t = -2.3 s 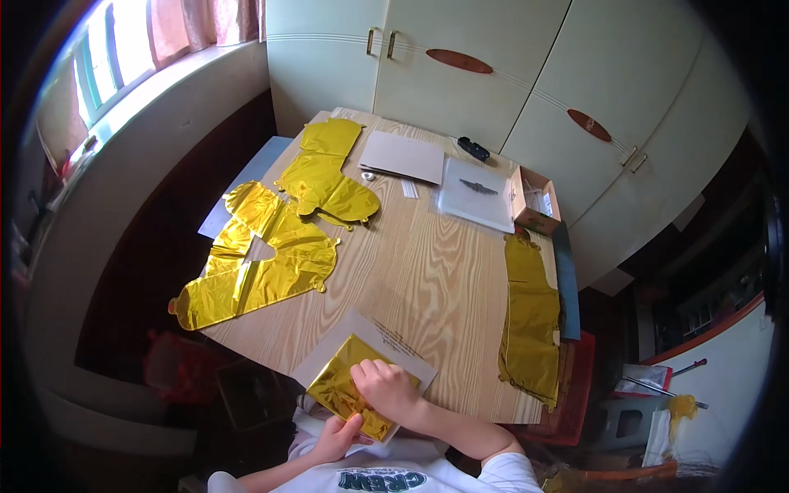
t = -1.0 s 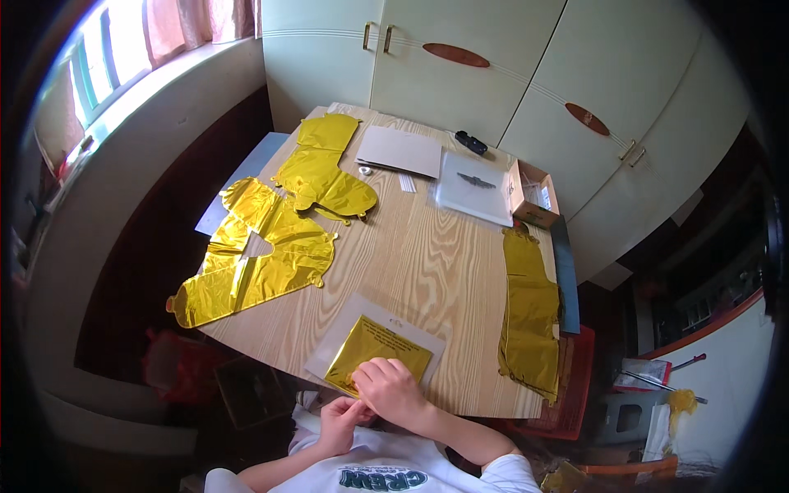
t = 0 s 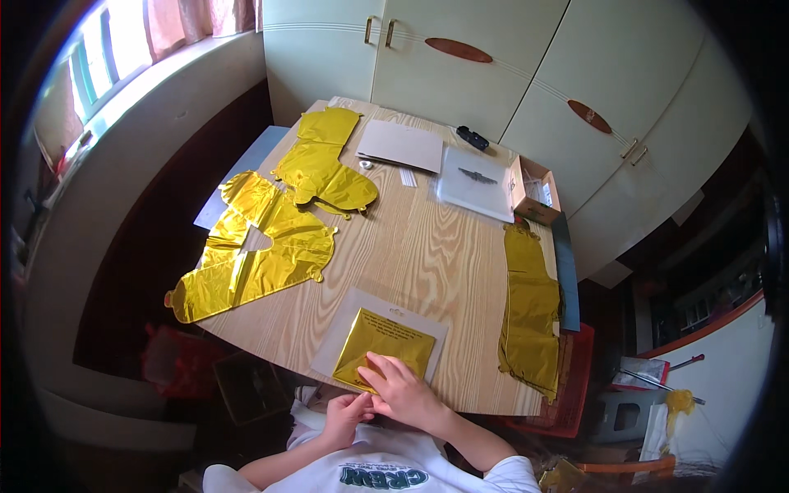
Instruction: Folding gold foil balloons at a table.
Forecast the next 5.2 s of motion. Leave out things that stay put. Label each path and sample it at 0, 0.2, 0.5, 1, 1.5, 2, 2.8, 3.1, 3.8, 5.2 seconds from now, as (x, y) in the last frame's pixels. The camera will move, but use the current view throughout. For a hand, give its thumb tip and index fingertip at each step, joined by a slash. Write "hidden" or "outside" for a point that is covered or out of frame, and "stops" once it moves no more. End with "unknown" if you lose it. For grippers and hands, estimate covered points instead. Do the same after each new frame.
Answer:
folded gold foil balloon: (385, 352) (384, 352) (385, 349) (386, 353) (384, 362) (385, 349) (381, 345) (381, 341) (398, 318) (401, 292)
clear packaging bag with backing card: (381, 344) (380, 344) (381, 340) (382, 343) (379, 352) (381, 340) (376, 337) (375, 334) (392, 310) (397, 290)
left hand: (364, 393)/(373, 398) (365, 395)/(374, 399) (369, 394)/(379, 398) (365, 397)/(375, 401) (369, 398)/(377, 404) (370, 396)/(381, 404) (371, 396)/(383, 400) (375, 407)/(379, 417) (363, 352)/(370, 337) (370, 309)/(374, 296)
right hand: (375, 395)/(363, 368) (376, 395)/(365, 367) (377, 391)/(368, 361) (380, 394)/(368, 368) (379, 401)/(368, 376) (381, 390)/(375, 369) (378, 385)/(377, 370) (378, 381)/(375, 365) (399, 359)/(391, 341) (436, 322)/(434, 318)

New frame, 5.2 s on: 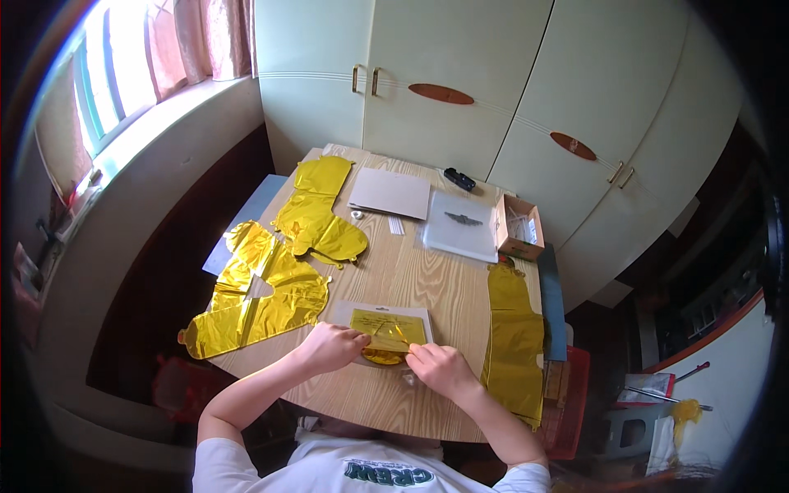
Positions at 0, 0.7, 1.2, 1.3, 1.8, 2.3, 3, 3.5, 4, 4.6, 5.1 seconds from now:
folded gold foil balloon: (387, 336) (407, 335) (401, 331) (400, 335) (391, 338) (378, 339) stops
clear packaging bag with backing card: (383, 334) (402, 338) (397, 330) (396, 334) (387, 335) (374, 333) stops
left hand: (360, 351)/(363, 340) (352, 215)/(353, 214) (386, 356)/(388, 349) (384, 358)/(387, 348) (393, 406)/(390, 363) (377, 361)/(382, 341) (392, 370)/(402, 339) (392, 372)/(403, 341) (384, 378)/(400, 348) stops
right hand: (418, 361)/(416, 359) (443, 348)/(440, 348) (433, 351)/(429, 347) (431, 356)/(426, 349) (422, 366)/(420, 364) (408, 380)/(405, 374) (410, 254)/(411, 254) (407, 240)/(416, 235) (443, 371)/(440, 367) (422, 399)/(420, 394) (420, 394)/(419, 385)

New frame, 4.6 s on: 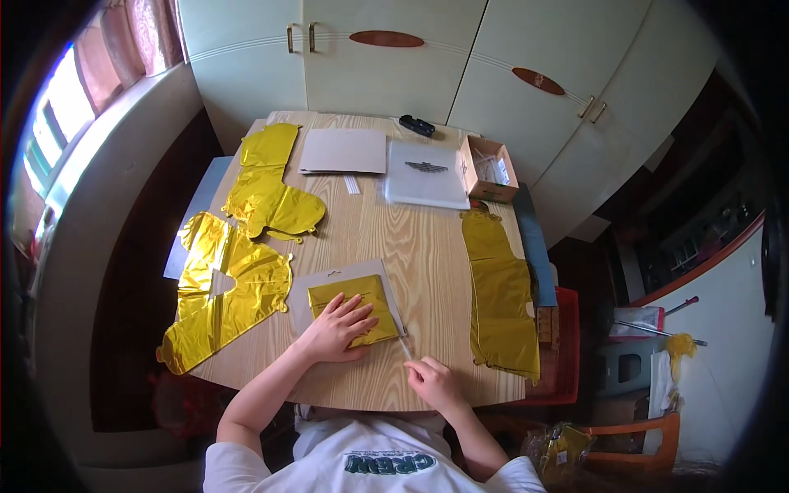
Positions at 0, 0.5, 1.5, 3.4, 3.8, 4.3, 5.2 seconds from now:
white plastic straw: (406, 350) (403, 336) (395, 302) (405, 315) (401, 301) stops
left hand: (365, 351)/(376, 319) (366, 350)/(376, 318) (367, 349)/(383, 334) (363, 326)/(377, 311) (348, 358)/(353, 332) (342, 360)/(347, 347) (342, 359)/(346, 347)
right hand: (412, 370)/(408, 365) (409, 364)/(406, 355) (398, 354)/(401, 331) (388, 370)/(383, 352) (399, 348)/(393, 331) (401, 350)/(396, 339) (401, 353)/(394, 338)

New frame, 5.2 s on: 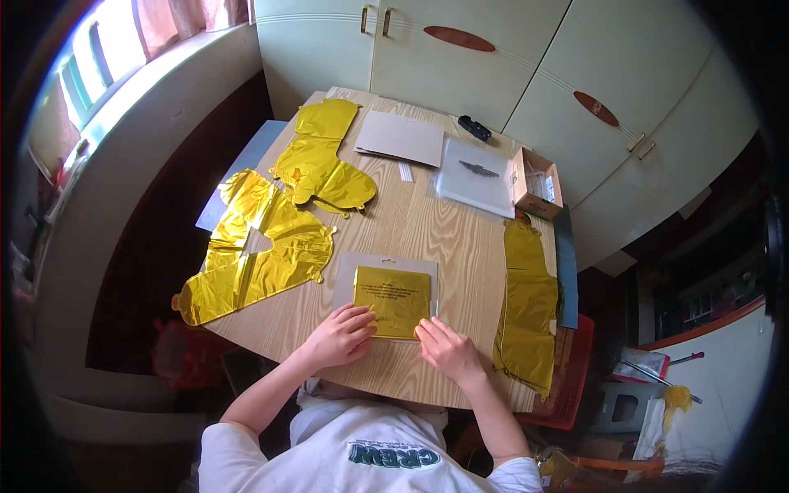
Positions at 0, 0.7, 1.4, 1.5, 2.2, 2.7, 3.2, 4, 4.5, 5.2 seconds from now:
folded gold foil balloon: (391, 303) (392, 302) (391, 303) (391, 303) (391, 303) (391, 303) (391, 303) (398, 340) stops
clear packaging bag with backing card: (385, 297) (386, 297) (384, 297) (384, 297) (384, 297) (384, 297) (384, 297) (393, 334) stops
left hand: (366, 340)/(374, 329) (379, 331)/(395, 301) (376, 336)/(394, 298) unknown
right hand: (425, 345)/(422, 329) (384, 361)/(385, 328) (343, 357)/(342, 347) (335, 354)/(334, 344) (339, 349)/(339, 348) (339, 350)/(343, 349) (338, 349)/(338, 346) (519, 381)/(519, 381) (430, 388)/(439, 368) (432, 390)/(438, 371)

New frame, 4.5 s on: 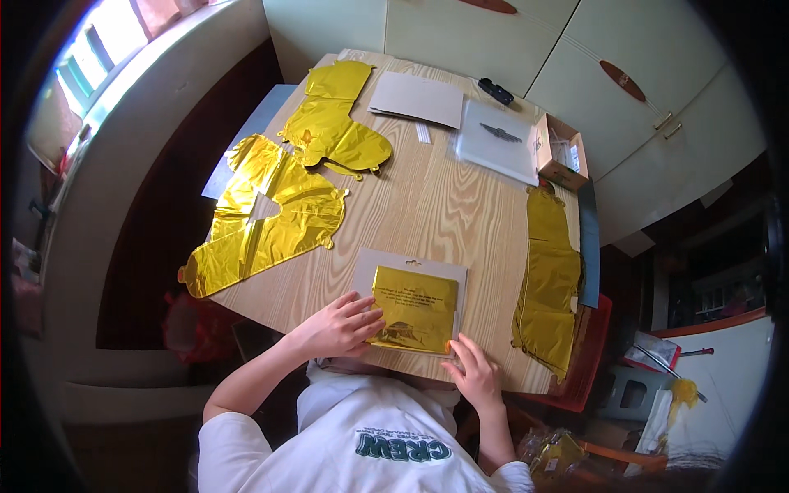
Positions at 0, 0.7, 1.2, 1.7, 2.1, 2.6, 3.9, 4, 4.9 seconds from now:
left hand: (368, 344)/(383, 321) (359, 339)/(372, 327) (356, 350)/(367, 331) (340, 355)/(346, 352) (343, 353)/(348, 348) (342, 349)/(343, 346) (346, 334)/(341, 341) (345, 333)/(340, 341) (369, 350)/(373, 332)
right hand: (445, 363)/(455, 343) (446, 365)/(453, 346) (445, 371)/(457, 352) (443, 387)/(452, 364) (439, 381)/(456, 368) (442, 373)/(450, 374) (445, 352)/(447, 363) (444, 353)/(447, 362) (441, 349)/(447, 344)

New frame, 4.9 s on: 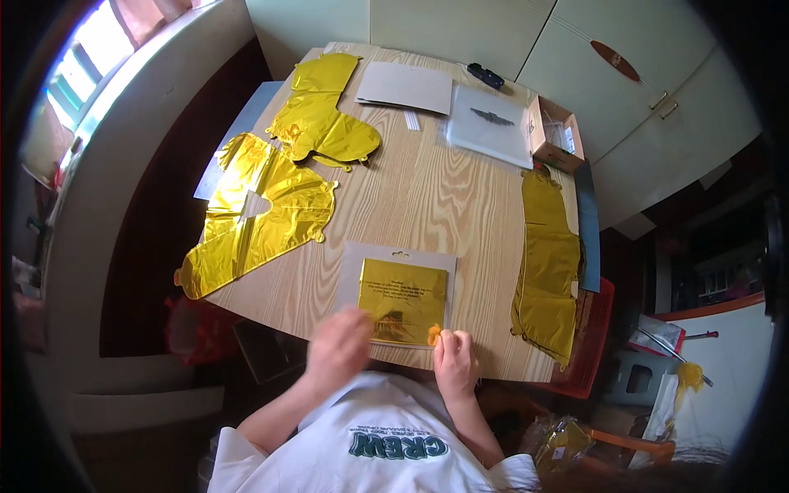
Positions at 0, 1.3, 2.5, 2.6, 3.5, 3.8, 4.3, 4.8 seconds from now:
folded gold foil balloon: (402, 302) (402, 302) (404, 317) (403, 322) (405, 326) (405, 327) (401, 334) (428, 301)
clear packaging bag with backing card: (397, 297) (397, 296) (399, 311) (398, 315) (400, 319) (401, 321) (397, 326) (423, 292)
left hand: (364, 344)/(368, 325) (377, 369)/(365, 320) (337, 351)/(338, 348) (347, 356)/(341, 342) (409, 365)/(410, 321) (403, 367)/(407, 322) (335, 352)/(333, 348) (344, 310)/(343, 298)
right hand: (439, 340)/(444, 335) (440, 344)/(452, 334) (441, 340)/(455, 315) (443, 339)/(459, 315) (445, 329)/(462, 322) (449, 329)/(463, 315) (445, 343)/(458, 329) (479, 306)/(483, 292)

